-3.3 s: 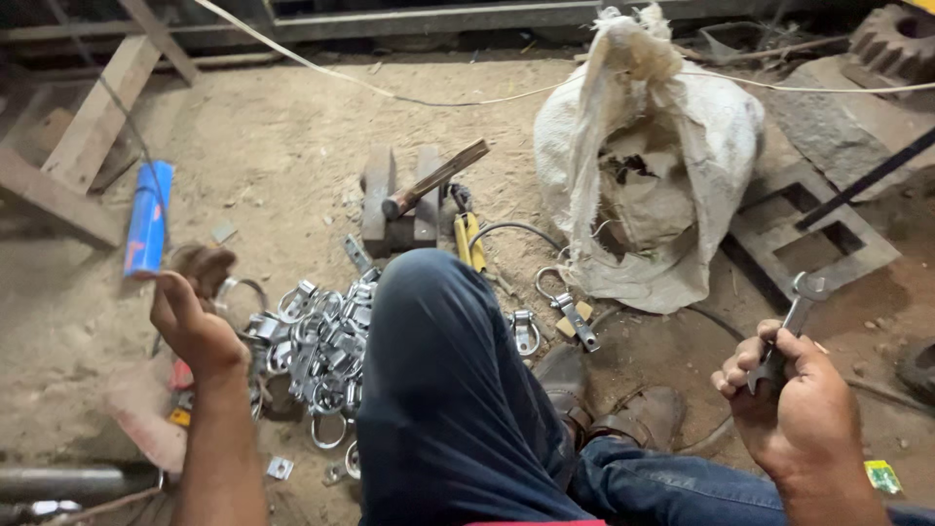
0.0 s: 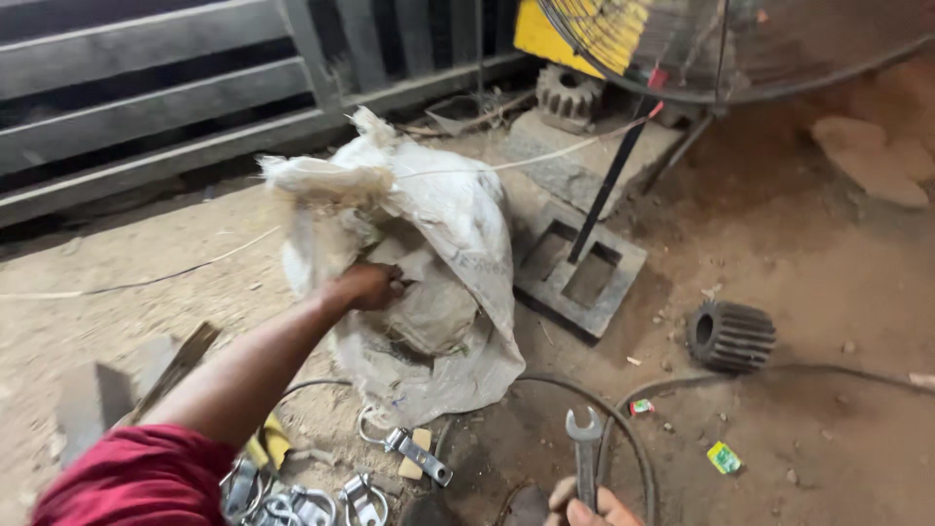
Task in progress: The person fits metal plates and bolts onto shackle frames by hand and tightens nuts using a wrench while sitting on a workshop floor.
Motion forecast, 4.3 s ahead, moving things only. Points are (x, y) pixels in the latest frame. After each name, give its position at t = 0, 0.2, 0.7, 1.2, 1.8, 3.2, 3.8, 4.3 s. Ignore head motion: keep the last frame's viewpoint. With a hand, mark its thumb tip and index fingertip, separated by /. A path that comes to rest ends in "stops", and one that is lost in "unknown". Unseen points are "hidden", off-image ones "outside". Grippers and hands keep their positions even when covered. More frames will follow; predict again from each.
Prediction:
steel open-ended wrench: hidden (586, 494) outside outside outside outside outside outside
chrome shackle with bolted plate: hidden (406, 311) outside outside outside outside outside outside
left hand: (399, 291)/(396, 284) (413, 316)/(415, 299) outside outside outside (373, 501)/(383, 442) outside/(466, 494) outside

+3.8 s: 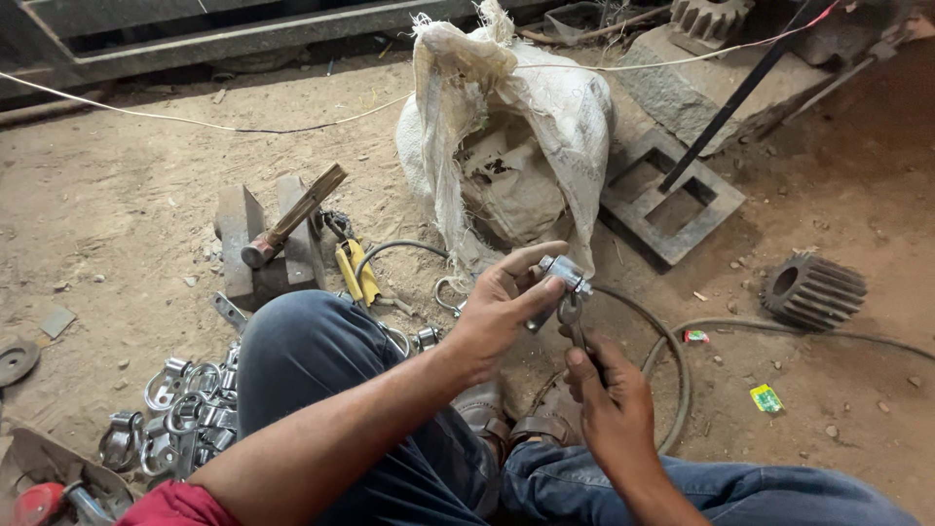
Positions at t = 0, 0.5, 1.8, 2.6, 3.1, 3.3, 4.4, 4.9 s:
steel open-ended wrench: (580, 342) (617, 339) (599, 343) (608, 352) (611, 351) (616, 350) (597, 344) (589, 350)
chrome shackle with bolted plate: (557, 285) (550, 304) (554, 331) (550, 371) (558, 375) (561, 379) (542, 371) (536, 375)
left hand: (560, 282)/(568, 247) (552, 277)/(568, 285) (551, 280)/(563, 300) (562, 295)/(583, 338) (560, 294)/(590, 343) (563, 301)/(588, 342) (569, 364)/(578, 362) (558, 381)/(579, 374)
right hand: (572, 355)/(565, 336) (583, 348)/(593, 341) (584, 346)/(592, 331) (621, 336)/(618, 349) (619, 336)/(619, 347) (617, 337)/(618, 347) (605, 320)/(604, 347) (601, 325)/(609, 352)

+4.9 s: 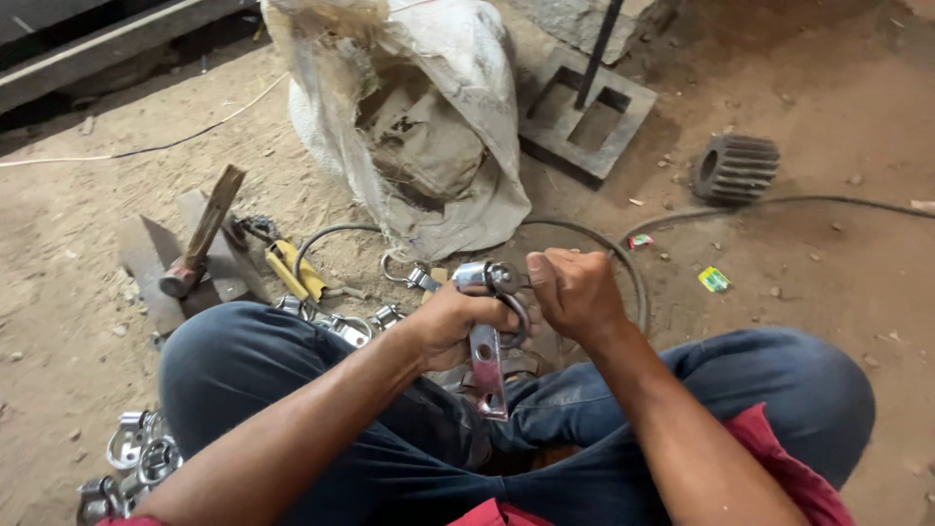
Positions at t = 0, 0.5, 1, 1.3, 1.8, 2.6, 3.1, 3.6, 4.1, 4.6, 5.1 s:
steel open-ended wrench: (532, 283) (533, 300) (541, 295) (527, 286) (516, 293) (534, 294) (547, 300) (518, 295) (523, 294) (537, 287) (562, 266)
chrome shackle with bolted plate: (486, 321) (480, 356) (470, 351) (478, 300) (476, 300) (481, 327) (481, 347) (482, 301) (483, 311) (487, 319) (483, 323)
left hand: (508, 321)/(527, 309) (496, 352)/(522, 348) (488, 354)/(508, 350) (502, 301)/(504, 281) (505, 302)/(503, 288) (498, 343)/(521, 331) (493, 357)/(516, 352) (506, 307)/(505, 293) (501, 319)/(509, 308) (502, 324)/(515, 318) (499, 334)/(522, 320)
right hand: (536, 257)/(551, 281) (531, 272)/(543, 288) (539, 265)/(551, 278) (533, 258)/(543, 300) (521, 267)/(529, 308) (531, 273)/(539, 295) (549, 268)/(558, 285) (525, 267)/(534, 307) (525, 268)/(536, 300) (533, 266)/(549, 289) (573, 244)/(575, 271)

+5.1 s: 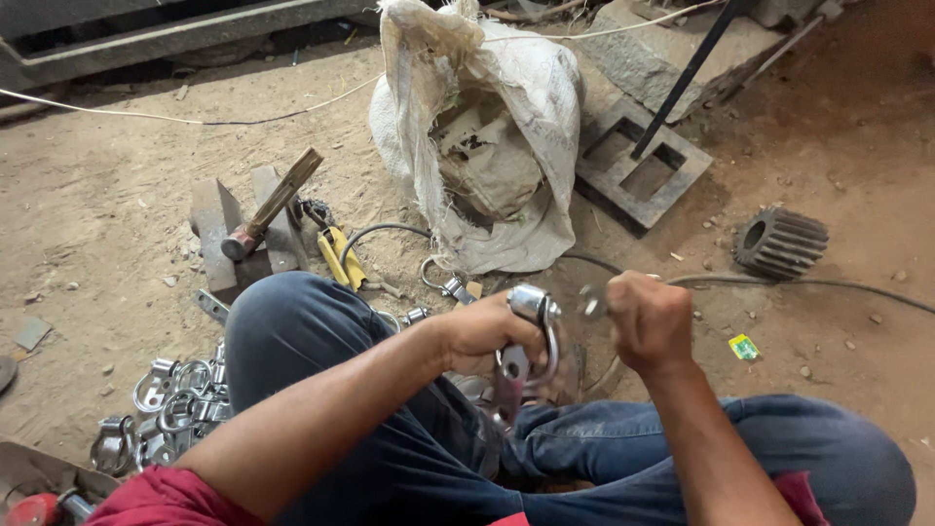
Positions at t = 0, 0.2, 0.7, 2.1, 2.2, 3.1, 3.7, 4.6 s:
steel open-ended wrench: (611, 300) (651, 280) (545, 306) (605, 311) (619, 304) (589, 314) (524, 351) (508, 341)
chrome shackle with bolted plate: (526, 339) (523, 308) (507, 310) (529, 279) (539, 294) (509, 287) (474, 270) (480, 290)
left hand: (541, 352)/(564, 344) (532, 280)/(553, 284) (469, 240)/(540, 286) (494, 228)/(540, 263) (505, 254)/(547, 267) (497, 247)/(488, 219) (409, 201)/(466, 252) (433, 222)/(464, 262)
right hand: (627, 280)/(622, 307) (652, 261)/(626, 282) (562, 326)/(566, 326) (583, 328)/(574, 328) (591, 326)/(585, 331) (553, 319)/(569, 337) (505, 346)/(517, 347) (505, 340)/(486, 349)

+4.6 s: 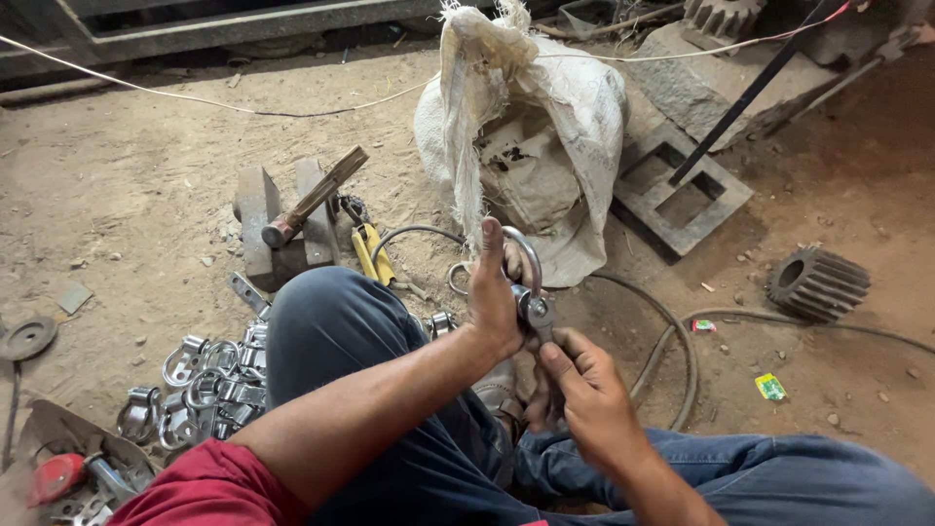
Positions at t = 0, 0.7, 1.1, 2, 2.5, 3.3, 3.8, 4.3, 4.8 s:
steel open-ended wrench: (549, 348) (547, 353) (560, 360) (623, 300) (567, 364) (570, 352) (545, 372) (603, 338) (577, 341)
chrome shackle with bolted plate: (526, 295) (527, 327) (525, 339) (544, 297) (528, 291) (523, 293) (528, 300) (548, 281) (526, 295)
left hand: (487, 223)/(511, 266) (547, 228)/(538, 288) (578, 253)/(555, 302) (508, 227)/(543, 250) (498, 212)/(531, 253) (511, 224)/(524, 251) (531, 232)/(528, 252) (517, 220)/(542, 237) (511, 224)/(527, 262)
right hand: (547, 347)/(526, 354) (545, 354)/(549, 389) (555, 366)/(563, 394) (610, 330)/(605, 328) (527, 376)/(541, 361) (561, 363)/(567, 360) (544, 348)/(535, 364) (565, 350)/(562, 344) (566, 338)/(570, 327)

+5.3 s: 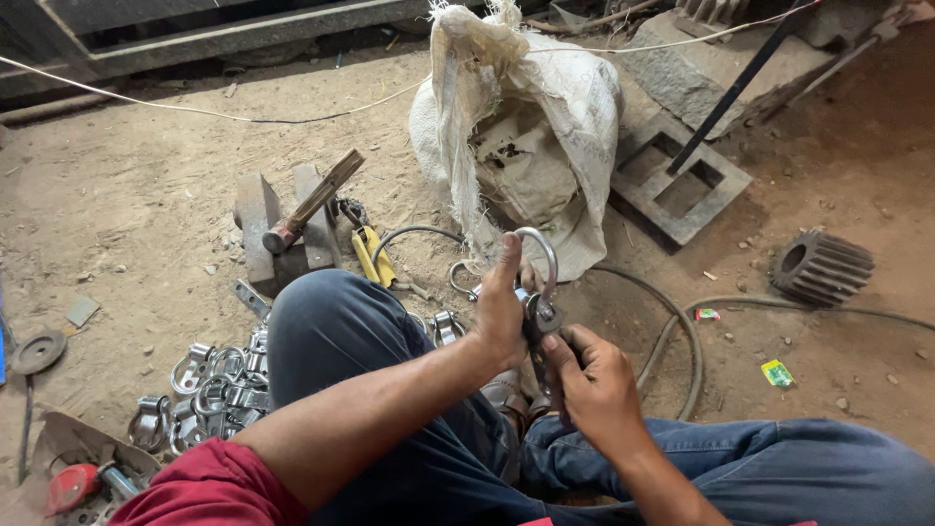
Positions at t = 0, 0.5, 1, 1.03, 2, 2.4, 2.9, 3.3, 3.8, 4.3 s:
steel open-ended wrench: (558, 345) (560, 338) (561, 344) (561, 345) (591, 342) (600, 317) (641, 311) (663, 303) (635, 306) (585, 327)
chrome shackle with bolted plate: (536, 301) (534, 304) (524, 317) (523, 318) (535, 287) (544, 277) (590, 290) (570, 303) (528, 289) (532, 286)
left hand: (503, 236)/(523, 283) (517, 222)/(543, 280) (550, 231)/(549, 294) (552, 233)/(549, 296) (507, 233)/(549, 248) (484, 204)/(543, 196) (566, 261)/(596, 260) (562, 256)/(592, 256) (506, 204)/(560, 224) (494, 195)/(555, 220)
right hand: (547, 340)/(547, 357) (548, 341)/(559, 372) (548, 351)/(546, 353) (546, 351)/(546, 352) (593, 335)/(587, 322) (571, 329)/(576, 335) (653, 295)/(627, 306) (676, 288)/(648, 303) (650, 294)/(610, 313) (574, 329)/(574, 317)

